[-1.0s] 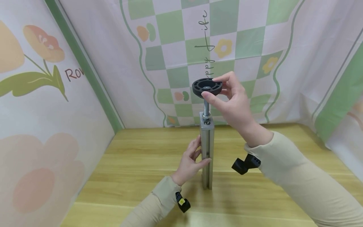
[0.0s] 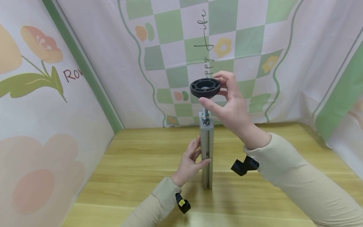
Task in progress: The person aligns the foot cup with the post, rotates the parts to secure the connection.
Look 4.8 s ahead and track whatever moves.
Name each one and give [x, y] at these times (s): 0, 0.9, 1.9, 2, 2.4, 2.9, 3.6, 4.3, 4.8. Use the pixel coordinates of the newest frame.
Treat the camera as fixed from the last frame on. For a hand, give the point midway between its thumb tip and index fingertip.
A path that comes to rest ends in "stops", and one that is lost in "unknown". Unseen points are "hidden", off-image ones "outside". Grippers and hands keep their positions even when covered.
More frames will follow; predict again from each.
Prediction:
right hand: [215, 87] [220, 74] [218, 86] [218, 87] [217, 90] [214, 92] [213, 89] [217, 79] [217, 82]

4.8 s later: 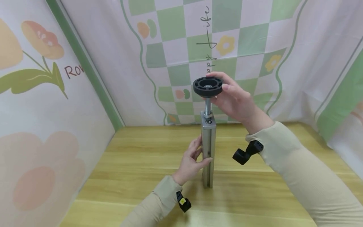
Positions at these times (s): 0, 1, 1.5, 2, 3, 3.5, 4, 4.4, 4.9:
right hand: [221, 81] [220, 89] [217, 90] [222, 81] [219, 80] [222, 81] [222, 85] [219, 87] [216, 88]

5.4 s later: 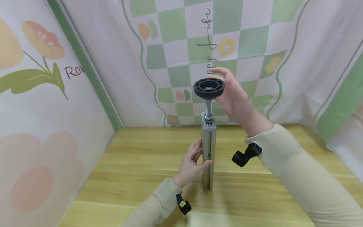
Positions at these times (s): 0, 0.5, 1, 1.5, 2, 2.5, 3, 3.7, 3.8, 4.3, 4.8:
right hand: [223, 74] [216, 75] [218, 82] [222, 85] [219, 87] [215, 91] [214, 86] [216, 80] [217, 81] [221, 85] [221, 87]

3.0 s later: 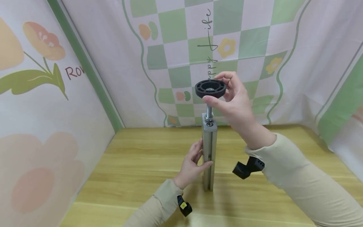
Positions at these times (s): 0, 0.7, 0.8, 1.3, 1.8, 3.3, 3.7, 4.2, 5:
right hand: [215, 87] [217, 81] [218, 81] [222, 85] [222, 88] [221, 82] [221, 83] [223, 84] [222, 91]

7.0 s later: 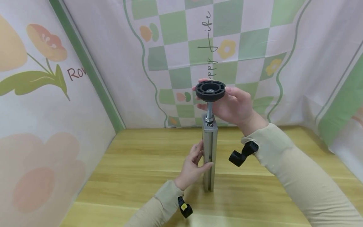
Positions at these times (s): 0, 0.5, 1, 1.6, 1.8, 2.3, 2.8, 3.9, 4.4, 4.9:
right hand: [218, 87] [219, 87] [220, 90] [218, 92] [218, 93] [225, 79] [221, 76] [223, 87] [219, 92] [218, 94]

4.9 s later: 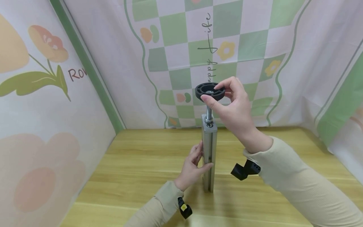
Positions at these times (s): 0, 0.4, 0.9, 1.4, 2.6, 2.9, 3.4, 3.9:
right hand: [218, 94] [223, 81] [218, 82] [219, 86] [216, 94] [216, 95] [220, 79] [217, 83]

